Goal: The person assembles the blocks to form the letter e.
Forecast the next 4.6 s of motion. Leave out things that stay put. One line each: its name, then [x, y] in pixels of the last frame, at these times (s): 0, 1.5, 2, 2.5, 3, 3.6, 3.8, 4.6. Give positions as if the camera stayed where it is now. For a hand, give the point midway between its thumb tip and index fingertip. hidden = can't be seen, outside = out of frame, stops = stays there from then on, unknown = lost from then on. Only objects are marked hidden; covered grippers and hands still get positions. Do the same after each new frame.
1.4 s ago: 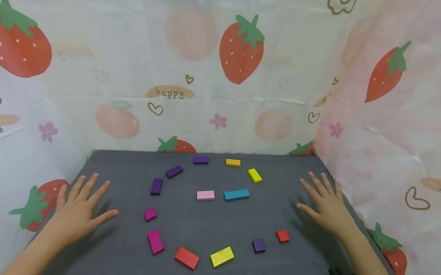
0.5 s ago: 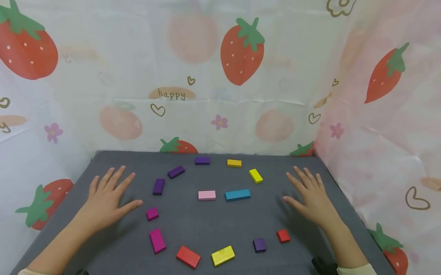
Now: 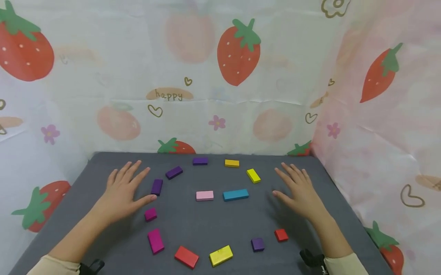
left hand: [155, 179] [194, 177] [203, 180] [208, 185] [209, 190] [211, 191] [212, 192] [214, 194]
right hand: [269, 179] [240, 176] [232, 179] [227, 184] [226, 188] [225, 191] [225, 191] [220, 194]

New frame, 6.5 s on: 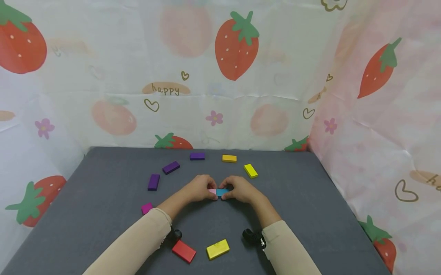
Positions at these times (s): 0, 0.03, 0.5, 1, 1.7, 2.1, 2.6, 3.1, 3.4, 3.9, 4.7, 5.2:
bright yellow block: [251, 171] [251, 171] [251, 171] [250, 171] [250, 172] [250, 171] [250, 169] [248, 171] [245, 171] [239, 174] [236, 179] [236, 179]
right hand: [218, 189] [218, 189] [218, 188] [231, 170] [244, 163] [245, 164] [243, 166] [243, 166] [240, 167] [234, 170] [230, 175] [230, 175]

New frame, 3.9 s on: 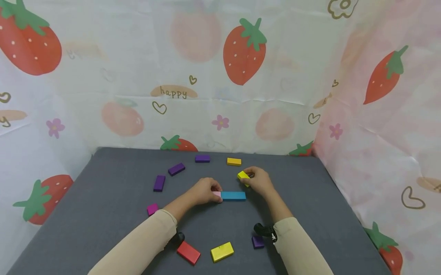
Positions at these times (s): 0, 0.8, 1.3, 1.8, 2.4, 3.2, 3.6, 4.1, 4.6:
right hand: [239, 173] [235, 177] [235, 178] [235, 179] [236, 179] [237, 179] [238, 179] [239, 173] [233, 160]

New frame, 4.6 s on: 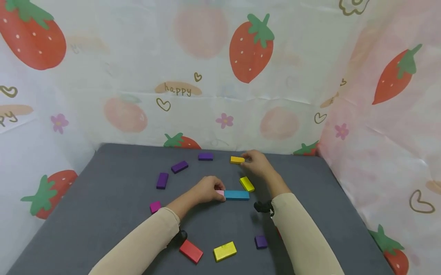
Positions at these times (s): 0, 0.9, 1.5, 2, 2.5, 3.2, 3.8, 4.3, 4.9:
orange-yellow block: [238, 160] [236, 159] [235, 160] [233, 163] [231, 170] [231, 173] stops
right hand: [237, 158] [232, 157] [231, 157] [229, 161] [227, 166] [227, 170] [227, 171] [227, 171] [232, 168]

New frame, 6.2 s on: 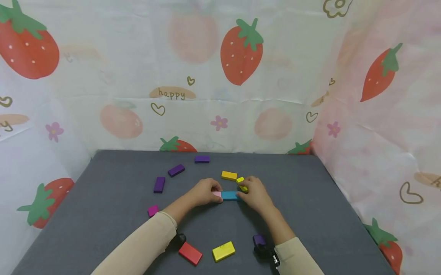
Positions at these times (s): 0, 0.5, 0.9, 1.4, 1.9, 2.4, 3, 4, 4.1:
left hand: [219, 192] [220, 192] [220, 192] [218, 179] [202, 157] [199, 156] [200, 156] [200, 161] [201, 162]

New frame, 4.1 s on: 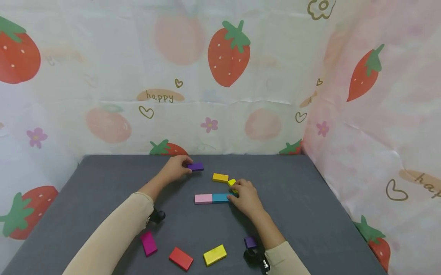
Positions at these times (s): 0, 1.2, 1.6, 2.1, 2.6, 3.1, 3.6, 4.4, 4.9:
purple rectangular block: [196, 167] [203, 178] stops
left hand: [192, 165] [199, 174] [200, 174] [200, 174] [201, 175] [201, 174] [201, 174] [189, 164] [169, 161]

